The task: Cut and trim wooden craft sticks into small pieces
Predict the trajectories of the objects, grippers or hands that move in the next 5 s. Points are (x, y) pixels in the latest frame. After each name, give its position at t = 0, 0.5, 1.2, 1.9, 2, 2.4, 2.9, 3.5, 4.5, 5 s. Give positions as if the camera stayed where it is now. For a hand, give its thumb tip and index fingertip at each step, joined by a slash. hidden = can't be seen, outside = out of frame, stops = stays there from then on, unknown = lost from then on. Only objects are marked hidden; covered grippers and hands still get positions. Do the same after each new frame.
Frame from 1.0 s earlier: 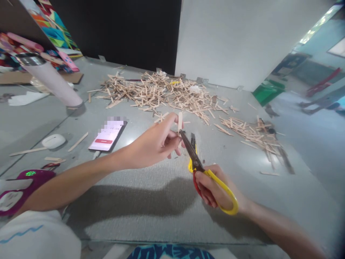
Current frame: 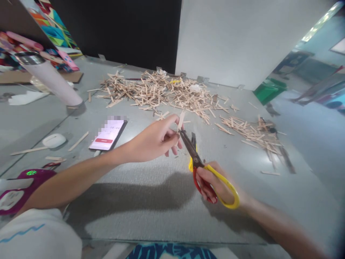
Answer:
scissors with red and yellow handles: (202, 169) (201, 167) (202, 169) (202, 169) (203, 169) (202, 170) (205, 167) (210, 166) (211, 183) (209, 168)
short wooden craft stick: (181, 121) (181, 124) (180, 121) (182, 120) (182, 121) (181, 121) (181, 122) (190, 130) (186, 127) (186, 122)
left hand: (182, 138)/(180, 133) (181, 139)/(179, 136) (183, 137)/(180, 132) (182, 137)/(181, 134) (181, 137)/(181, 134) (180, 138)/(180, 134) (170, 126)/(178, 123) (178, 135)/(181, 141) (178, 141)/(188, 141) (178, 130)/(182, 135)
right hand: (193, 169)/(206, 191) (191, 166)/(210, 198) (194, 167)/(204, 190) (192, 170)/(207, 193) (192, 170)/(207, 193) (193, 171)/(206, 192) (196, 171)/(207, 191) (204, 171)/(207, 188) (200, 184)/(217, 212) (205, 164)/(215, 192)

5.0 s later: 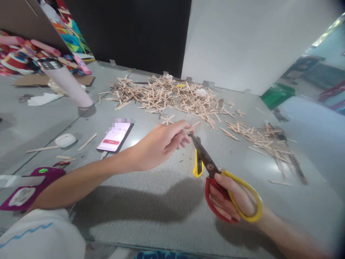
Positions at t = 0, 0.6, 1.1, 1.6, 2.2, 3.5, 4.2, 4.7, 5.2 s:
scissors with red and yellow handles: (216, 175) (213, 173) (212, 172) (211, 163) (214, 170) (216, 185) (216, 185) (218, 180) (216, 174)
short wooden craft stick: (193, 127) (192, 129) (190, 131) (178, 127) (188, 120) (186, 124) (186, 124) (192, 131) (190, 138)
left hand: (185, 134)/(189, 140) (188, 137)/(190, 142) (183, 137)/(192, 141) (168, 132)/(182, 130) (179, 123)/(186, 134) (194, 141)/(189, 134) (192, 143)/(194, 132) (183, 143)/(191, 148) (176, 146)/(184, 153)
right hand: (212, 171)/(222, 200) (207, 174)/(219, 202) (202, 172)/(221, 202) (206, 161)/(216, 185) (212, 168)/(214, 196) (217, 194)/(216, 208) (214, 191)/(220, 211) (212, 182)/(230, 212) (210, 177)/(233, 204)

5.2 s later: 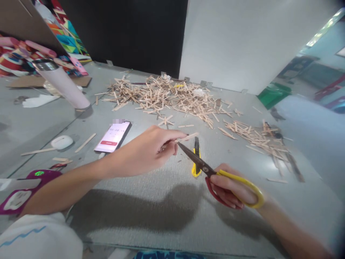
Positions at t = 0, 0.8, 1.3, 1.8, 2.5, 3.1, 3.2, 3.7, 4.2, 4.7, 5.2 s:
scissors with red and yellow handles: (213, 173) (215, 161) (211, 175) (210, 178) (207, 179) (207, 179) (206, 178) (204, 171) (207, 154) (216, 141) (208, 150)
short wooden craft stick: (188, 137) (184, 120) (175, 131) (178, 134) (178, 146) (177, 148) (174, 148) (180, 158) (185, 169) (191, 181) (180, 178)
left hand: (174, 146)/(182, 153) (171, 124)/(181, 129) (178, 133)/(184, 129) (175, 129)/(183, 134) (177, 132)/(185, 134) (176, 133)/(184, 137) (176, 134)/(184, 139) (176, 139)/(185, 141) (178, 136)/(182, 138) (187, 167)/(190, 173) (179, 167)/(176, 173)
right hand: (208, 176)/(230, 203) (212, 160)/(215, 184) (206, 179)/(212, 194) (202, 185)/(215, 199) (196, 185)/(216, 204) (200, 182)/(216, 202) (199, 182)/(216, 202) (198, 173)/(219, 195) (199, 157)/(216, 168) (211, 148)/(216, 141) (210, 146)/(207, 143)

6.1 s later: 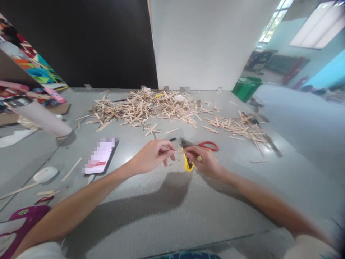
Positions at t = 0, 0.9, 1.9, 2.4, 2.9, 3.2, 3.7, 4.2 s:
scissors with red and yellow handles: (198, 147) (198, 147) (198, 147) (198, 147) (198, 147) (220, 142) stops
wooden craft stick: hidden hidden (216, 128) (188, 135) (169, 148) (161, 143) (171, 158) (164, 178)
yellow and black utility knife: (187, 158) (187, 158) (187, 158) (187, 158) (189, 162) (199, 136) (206, 144) (206, 144)
black pen: (171, 140) (171, 140) (171, 140) (171, 140) (171, 140) (171, 140) (171, 140) (163, 143)
left hand: (175, 151)/(174, 155) (170, 159)/(172, 161) (159, 168)/(173, 160) (163, 156)/(170, 146) (162, 152)/(162, 158) (157, 147)/(156, 150) (167, 159)/(166, 163) (159, 144)/(162, 143)
right hand: (187, 154)/(182, 153) (202, 116)/(196, 112) (219, 128)/(217, 129) (197, 136)/(194, 136) (184, 156)/(177, 152) (204, 142)/(196, 141) (170, 157)/(170, 162) (175, 174)/(174, 180)

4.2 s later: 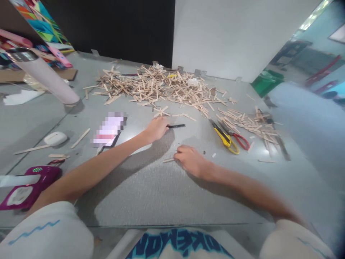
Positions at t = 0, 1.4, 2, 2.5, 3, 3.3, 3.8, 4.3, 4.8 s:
scissors with red and yellow handles: (232, 135) (232, 135) (232, 135) (232, 136) (238, 131) (214, 138) (215, 124) (203, 135) (205, 136)
wooden craft stick: (170, 160) hidden (183, 126) (186, 127) (187, 127) (184, 133) (182, 139) (176, 142) (176, 142)
black pen: (175, 126) hidden (159, 115) (154, 122) (159, 121) stops
right hand: (180, 159)/(179, 163) (158, 133)/(155, 136) (194, 127)/(188, 126) (231, 144)/(233, 144) (236, 135)/(237, 135) (213, 142)/(213, 138) (218, 128)/(216, 121) (208, 146)/(206, 133) (204, 147)/(204, 135)

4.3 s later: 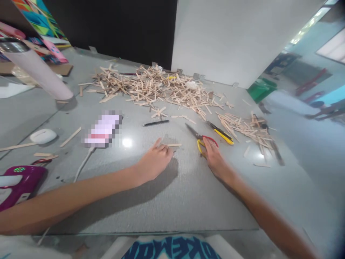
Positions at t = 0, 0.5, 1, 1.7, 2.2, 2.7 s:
black pen: (156, 123) (156, 123) (156, 123) (158, 123) (164, 124) (194, 142)
left hand: (164, 158)/(168, 156) (168, 153)/(168, 155) (171, 154)/(170, 155) (158, 133)/(160, 134) (153, 129)/(155, 131) (173, 159)/(175, 151)
right hand: (204, 150)/(203, 137) (201, 151)/(201, 138) (201, 151)/(201, 138) (202, 149)/(202, 138) (204, 149)/(203, 140) (189, 131)/(178, 137)

